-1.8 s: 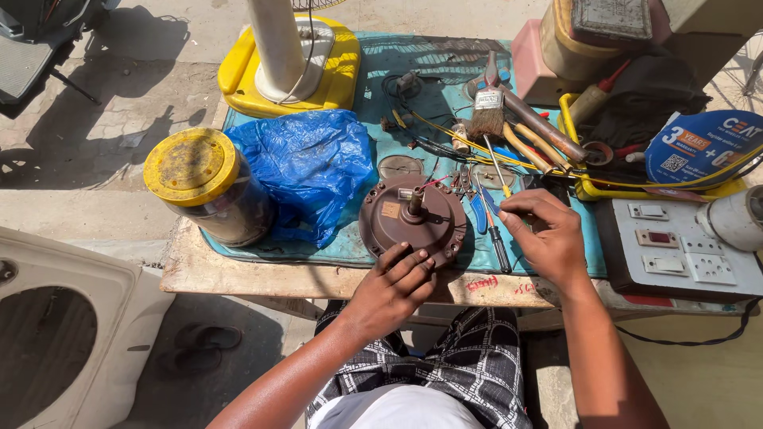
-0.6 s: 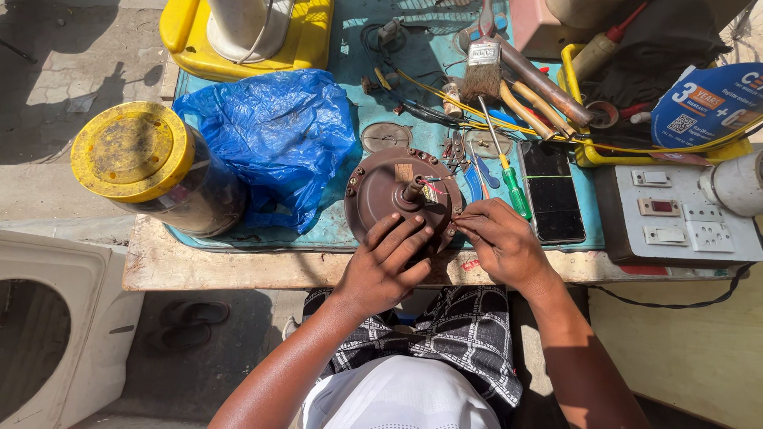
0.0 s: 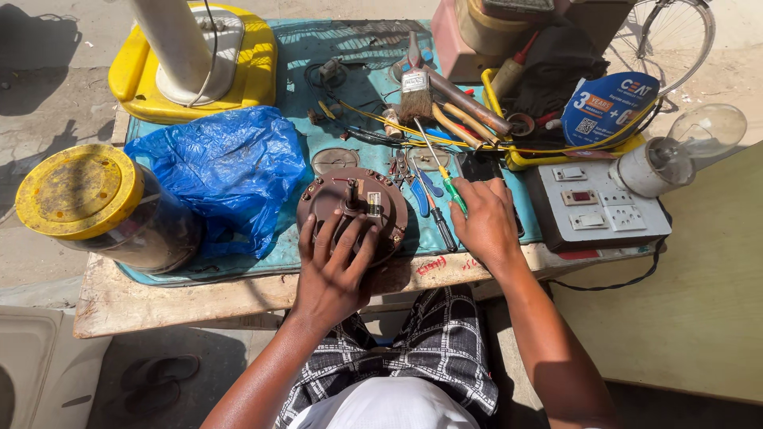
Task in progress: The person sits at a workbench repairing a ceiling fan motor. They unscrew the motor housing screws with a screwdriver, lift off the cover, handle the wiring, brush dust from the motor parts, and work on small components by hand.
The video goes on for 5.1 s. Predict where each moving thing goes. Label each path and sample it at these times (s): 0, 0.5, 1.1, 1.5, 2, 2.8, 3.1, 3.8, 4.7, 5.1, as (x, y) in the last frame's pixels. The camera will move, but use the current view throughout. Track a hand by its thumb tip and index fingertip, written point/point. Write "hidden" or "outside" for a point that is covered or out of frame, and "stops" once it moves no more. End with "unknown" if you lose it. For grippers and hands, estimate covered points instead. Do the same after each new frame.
brown ceiling fan motor: (352, 214) (363, 223) stops
green-handled screwdriver: (446, 176) (548, 194) (451, 222) (449, 224) (442, 228) (439, 224) (442, 228) (441, 229) (436, 229) (446, 228)
left hand: (370, 276)/(370, 229) (382, 257)/(388, 225) (383, 256)/(392, 227) stops
right hand: (450, 206)/(454, 185) (591, 186)/(635, 174) (514, 211)/(509, 181) (512, 215)/(506, 186) (503, 232)/(494, 196) (502, 214)/(487, 184) (448, 217)/(485, 192) (458, 214)/(492, 190) (462, 220)/(498, 200) (469, 213)/(504, 199)

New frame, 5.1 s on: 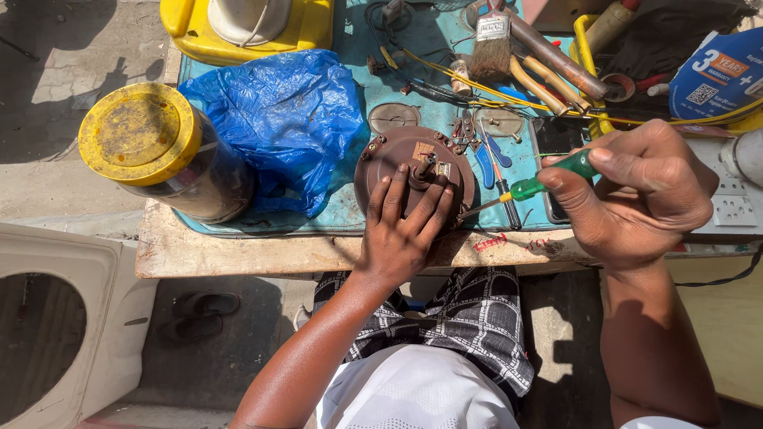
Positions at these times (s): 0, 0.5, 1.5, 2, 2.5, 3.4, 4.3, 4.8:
green-handled screwdriver: (520, 191) (518, 190) (511, 190) (508, 195) (494, 208) (494, 220) (500, 223) (505, 226)
left hand: (431, 222)/(446, 188) (433, 222)/(444, 186) (428, 223)/(444, 189) (429, 219)/(444, 180) (426, 227)/(438, 198) (431, 231)/(443, 205) (432, 234)/(444, 208) (435, 241)/(440, 218)
right hand: (546, 175)/(599, 161) (532, 174)/(586, 154) (545, 176)/(584, 150) (557, 154)/(582, 140) (567, 196)/(539, 196) (602, 202)/(568, 233) (611, 216)/(586, 243) (624, 243)/(579, 267)

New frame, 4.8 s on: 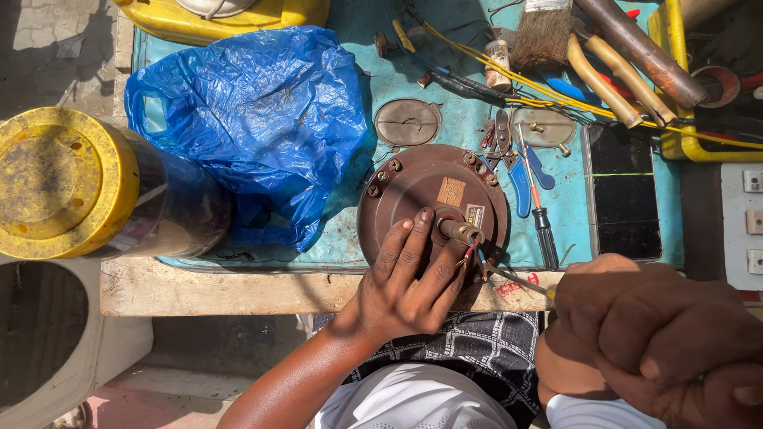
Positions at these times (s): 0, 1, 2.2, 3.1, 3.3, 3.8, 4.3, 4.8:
brown ceiling fan motor: (433, 216) (433, 208) (430, 213) (429, 190) (428, 196) (421, 196) (425, 190) (431, 194)
green-handled screwdriver: (551, 293) (531, 309) (575, 298) (536, 169) (539, 174) stops
small metal screw: hidden hidden hidden hidden hidden (569, 170) (487, 256) (463, 267)
left hand: (452, 273)/(461, 246) (452, 262)/(466, 235) (455, 269)/(462, 240) (433, 156)/(422, 145) (462, 161)/(410, 154) (468, 259)/(493, 227) (414, 275)/(455, 250) (433, 274)/(458, 259)
right hand: (739, 376)/(652, 371) (710, 382)/(631, 353) outside/(668, 334) (546, 172)/(557, 162) (546, 136)/(549, 121) (567, 168)/(563, 152) (495, 253)/(499, 243) (483, 272)/(472, 261)

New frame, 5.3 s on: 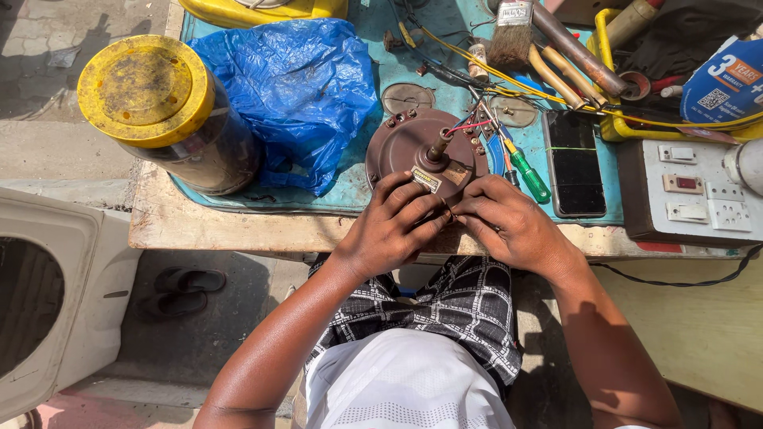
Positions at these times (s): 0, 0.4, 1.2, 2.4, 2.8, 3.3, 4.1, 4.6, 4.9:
green-handled screwdriver: (511, 148) (511, 148) (624, 160) (538, 192) (525, 196) (531, 203) (527, 198) (537, 199) (531, 194)
left hand: (427, 233)/(448, 215) (428, 229)/(446, 187) (436, 202)/(455, 172) (438, 204)/(458, 174) (438, 205)/(456, 176) (438, 206)/(457, 176) (435, 208)/(455, 179) stops
right hand: (464, 224)/(460, 210) (471, 220)/(469, 195) (650, 176)/(739, 156) (544, 177)/(630, 150) (548, 198)/(601, 175) (563, 195)/(619, 171) (564, 193)/(618, 173) (560, 204)/(615, 169) (574, 209)/(609, 173)

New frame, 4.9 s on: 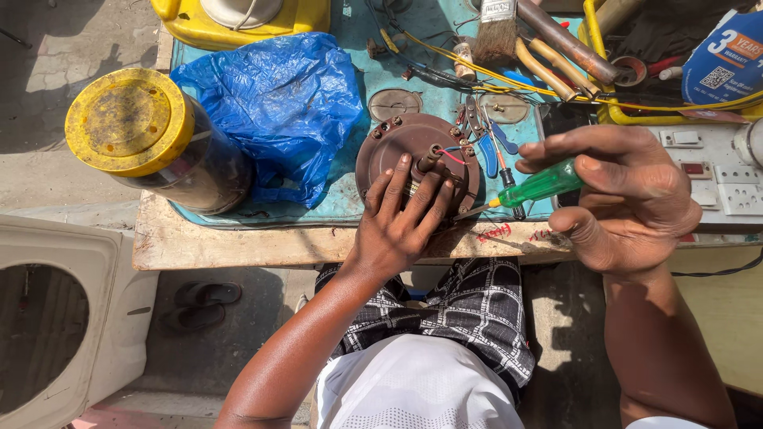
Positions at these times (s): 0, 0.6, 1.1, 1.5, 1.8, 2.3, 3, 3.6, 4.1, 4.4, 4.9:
green-handled screwdriver: (510, 197) (507, 207) (506, 194) (488, 224) (489, 224) (492, 219) (496, 222) (500, 222) (490, 219) (467, 209) (501, 211)
right hand: (559, 209)/(591, 170) (547, 196)/(571, 177) (574, 172)/(540, 203) (597, 211)/(567, 236) (570, 239)/(542, 241) (561, 219)/(535, 253) (587, 233)/(538, 253) (623, 228)/(562, 224) (564, 215)/(542, 245) (585, 227)/(545, 260) (618, 220)/(566, 204)

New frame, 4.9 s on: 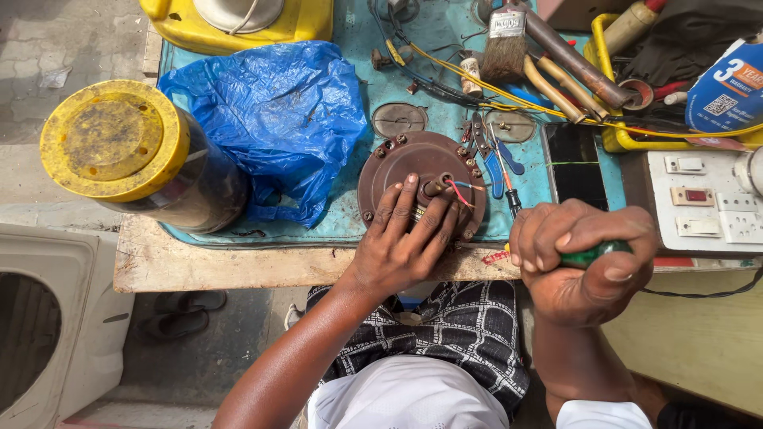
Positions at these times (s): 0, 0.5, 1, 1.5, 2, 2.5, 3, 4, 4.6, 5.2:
green-handled screwdriver: (522, 249) (584, 168) (542, 169) (541, 174) (541, 174) (541, 174) (541, 174) (540, 168) (562, 164) (620, 211)
small metal screw: hidden hidden hidden hidden (533, 192) (461, 231) (455, 234) (458, 228) stops
left hand: (437, 233)/(452, 201) (439, 225)/(424, 187) (439, 155)/(422, 144) (474, 251)/(458, 217) (377, 256)/(392, 235) (416, 248)/(431, 234) (420, 253)/(435, 236) (432, 247)/(436, 201) (441, 225)/(446, 177) (439, 224)/(450, 184)
right hand: (646, 265)/(584, 238) (608, 167)/(624, 161) (528, 171)/(530, 157) (497, 117)/(496, 108) (534, 197)/(535, 186) (467, 235)/(470, 228) (465, 243)/(463, 236) (539, 206)/(546, 189) (582, 188)/(604, 182) (761, 216)/(722, 183)

